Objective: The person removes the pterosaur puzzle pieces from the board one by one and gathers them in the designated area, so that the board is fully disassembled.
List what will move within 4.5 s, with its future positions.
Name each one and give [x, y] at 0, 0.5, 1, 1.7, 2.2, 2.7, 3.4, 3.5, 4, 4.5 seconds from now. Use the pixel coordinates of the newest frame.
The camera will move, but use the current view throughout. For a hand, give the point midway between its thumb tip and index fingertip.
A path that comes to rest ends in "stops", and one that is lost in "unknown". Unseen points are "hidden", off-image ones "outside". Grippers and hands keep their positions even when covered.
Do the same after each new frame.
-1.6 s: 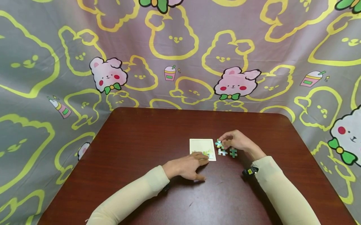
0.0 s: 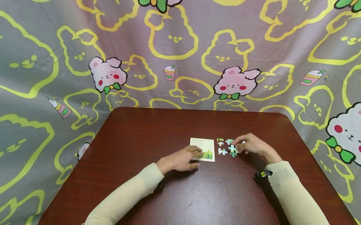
light blue and green puzzle piece: [232, 149] [238, 150] [242, 150] [244, 152] stops
left hand: [201, 160] [194, 151] [192, 150] stops
right hand: [235, 147] [238, 147] [243, 148] [245, 149] [239, 146] [230, 145] [215, 146] [213, 146] [205, 149] [198, 151]

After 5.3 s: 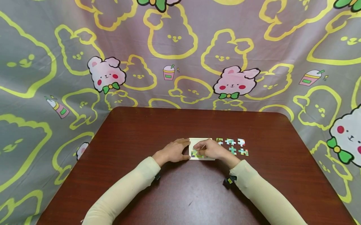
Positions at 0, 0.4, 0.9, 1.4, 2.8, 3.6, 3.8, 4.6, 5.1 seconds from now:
green puzzle piece with dark corner: [194, 154] [194, 154] [194, 153] [195, 153] [215, 154] [221, 159] [222, 160] stops
right hand: [196, 152] [195, 152] [196, 152] [196, 151] [215, 150] [222, 156] [223, 156] [216, 153] [206, 153]

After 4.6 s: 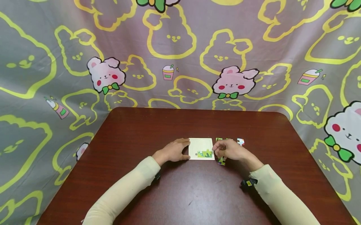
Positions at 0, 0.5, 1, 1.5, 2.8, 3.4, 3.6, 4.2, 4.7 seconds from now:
right hand: [215, 153] [206, 153] [203, 153] [202, 154] [203, 153] [201, 153] [201, 154] [201, 156] [203, 158]

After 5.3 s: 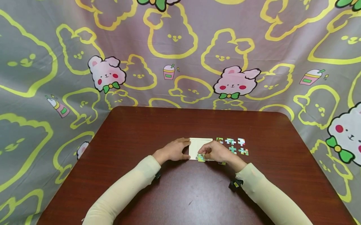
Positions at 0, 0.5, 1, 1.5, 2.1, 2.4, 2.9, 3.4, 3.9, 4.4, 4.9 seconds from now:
green and teal edge puzzle piece: [201, 158] [204, 158] [212, 156] [222, 154] [231, 159] [233, 160] stops
right hand: [201, 157] [203, 155] [213, 153] [223, 152] [231, 156] [233, 158] [234, 158] [233, 157] [224, 153] [215, 151] [209, 151]

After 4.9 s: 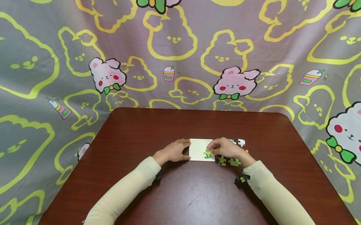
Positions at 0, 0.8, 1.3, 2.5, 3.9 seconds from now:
yellow-green corner puzzle piece: [208, 154] [207, 154] [208, 153] [224, 152] [244, 160]
right hand: [209, 152] [208, 152] [208, 152] [225, 149] [244, 156]

